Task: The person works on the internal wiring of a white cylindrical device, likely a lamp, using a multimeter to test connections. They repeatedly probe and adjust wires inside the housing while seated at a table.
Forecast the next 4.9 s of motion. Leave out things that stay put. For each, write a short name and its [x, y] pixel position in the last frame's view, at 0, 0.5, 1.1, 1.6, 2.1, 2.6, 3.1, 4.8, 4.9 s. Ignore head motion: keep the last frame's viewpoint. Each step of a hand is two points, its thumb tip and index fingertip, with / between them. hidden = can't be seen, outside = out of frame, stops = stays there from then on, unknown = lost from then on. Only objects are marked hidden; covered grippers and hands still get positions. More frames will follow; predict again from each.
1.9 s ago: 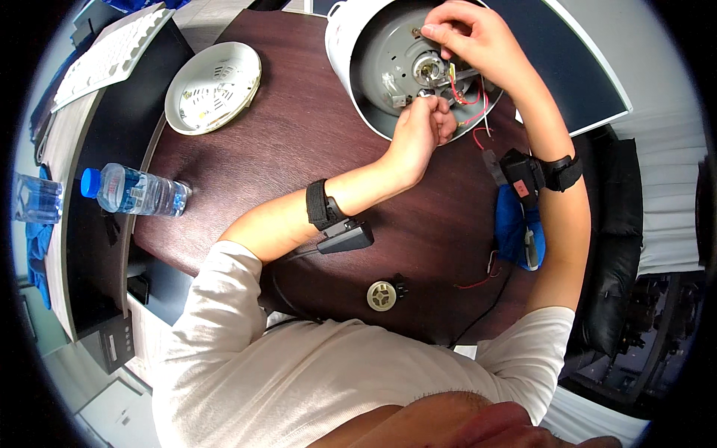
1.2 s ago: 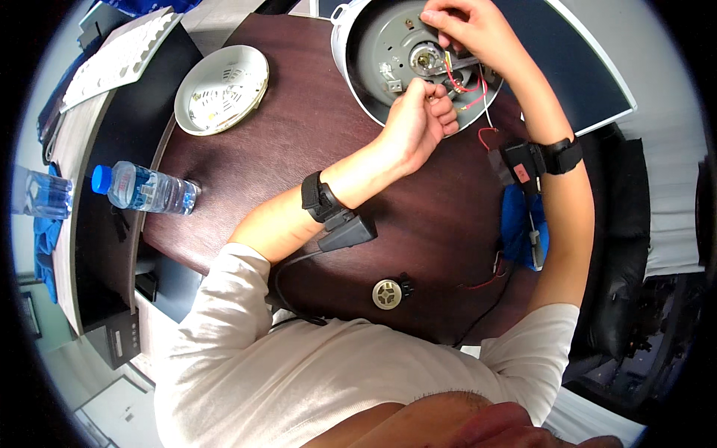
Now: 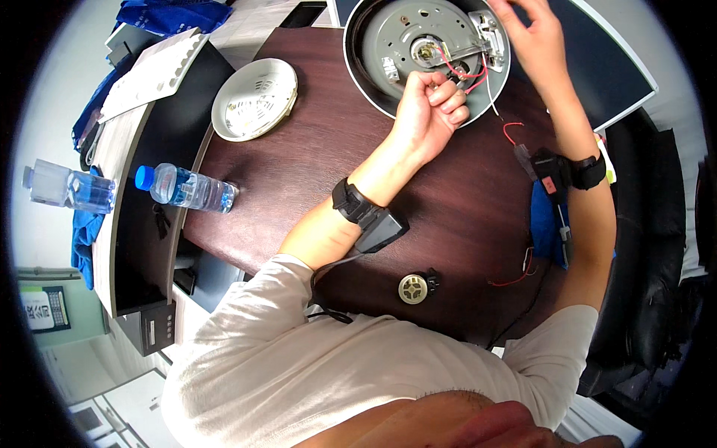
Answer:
white cylindrical rice cooker body: [427, 49] [418, 48] [425, 52] [422, 53] [420, 54] [422, 53] [422, 53] [486, 86] [485, 87]
left hand: [439, 74]/[429, 88] [436, 69]/[427, 85] [444, 73]/[443, 86] [447, 73]/[448, 83] [447, 71]/[454, 82] [452, 70]/[457, 82] [454, 71]/[457, 85] [492, 131]/[486, 143] [491, 130]/[486, 139]
right hand: [495, 0]/outside [437, 13]/[442, 6] [412, 19]/[421, 16] [417, 16]/[424, 15] [417, 15]/[423, 13] [420, 13]/[429, 12] [419, 15]/[425, 12] [575, 69]/[582, 47] [575, 69]/[582, 47]

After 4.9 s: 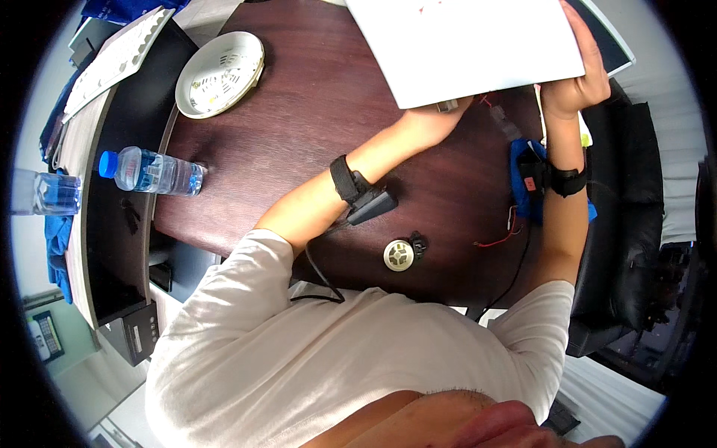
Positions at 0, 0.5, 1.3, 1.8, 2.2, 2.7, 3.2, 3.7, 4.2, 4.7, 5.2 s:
white cylindrical rice cooker body: [465, 43] [456, 46] [416, 41] [410, 28] [411, 25] [411, 23] [411, 23] [408, 27] [412, 28] [408, 30] [412, 35]
left hand: [469, 86]/[464, 96] [454, 74]/[452, 80] [438, 77]/[443, 97] [429, 59]/[434, 79] [427, 54]/[429, 74] [423, 49]/[424, 70] [408, 44]/[400, 61] [402, 45]/[393, 62] [406, 52]/[397, 66] [404, 58]/[401, 73] [408, 62]/[407, 77]
right hand: [559, 26]/[565, 7] [562, 12]/outside outside outside outside outside outside outside outside outside outside

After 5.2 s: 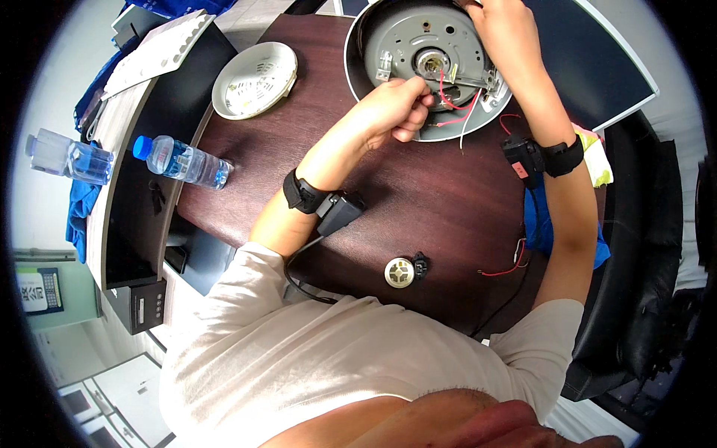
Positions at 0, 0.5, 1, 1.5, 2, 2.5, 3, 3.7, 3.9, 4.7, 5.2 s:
left hand: [425, 88]/[423, 102] [431, 85]/[426, 94] [436, 83]/[429, 96] [432, 84]/[426, 96] [434, 84]/[428, 96] [436, 84]/[428, 97] [432, 80]/[424, 95] [433, 81]/[427, 94] [437, 85]/[426, 99] [443, 91]/[442, 102] [445, 96]/[447, 104]
right hand: outside outside outside outside outside [489, 3]/outside [535, 50]/[524, 47] [529, 150]/[531, 149] [529, 148]/[532, 150] [451, 34]/[455, 32] [455, 33]/[463, 36]

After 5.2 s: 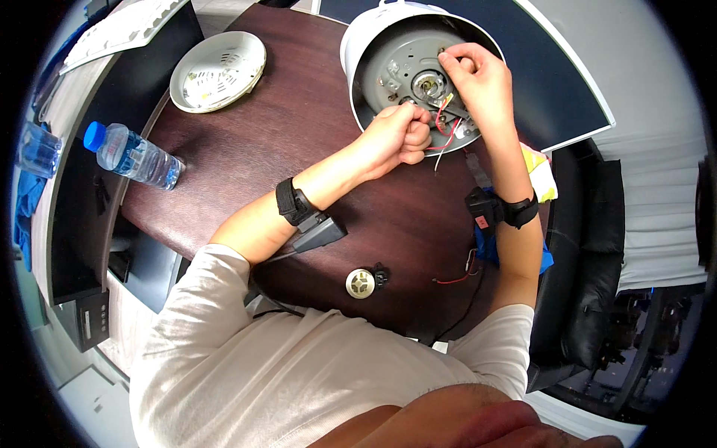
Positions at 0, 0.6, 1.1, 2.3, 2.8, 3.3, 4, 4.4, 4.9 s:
right hand: [444, 55]/[449, 58] [449, 59]/[452, 58] [452, 57]/[458, 58] [454, 57]/[457, 52] [454, 60]/[459, 56] [453, 60]/[459, 56] [457, 55]/[464, 59] [455, 54]/[458, 51] [454, 56]/[457, 53]

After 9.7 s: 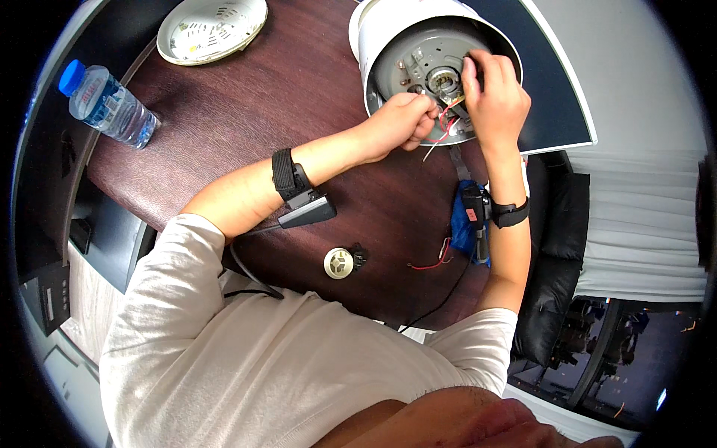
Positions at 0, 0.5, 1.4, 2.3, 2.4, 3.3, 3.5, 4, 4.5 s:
white cylindrical rice cooker body: [436, 67] [437, 69] [438, 73] [438, 83] [439, 82] [439, 79] [438, 79] [447, 84] [450, 99]
right hand: [465, 59]/[476, 57] [467, 59]/[475, 55] [478, 79]/[487, 81] [466, 91]/[478, 80] [463, 86]/[473, 77] [465, 79]/[476, 77] [469, 81]/[479, 79] [479, 96]/[488, 96] [481, 140]/[485, 145]

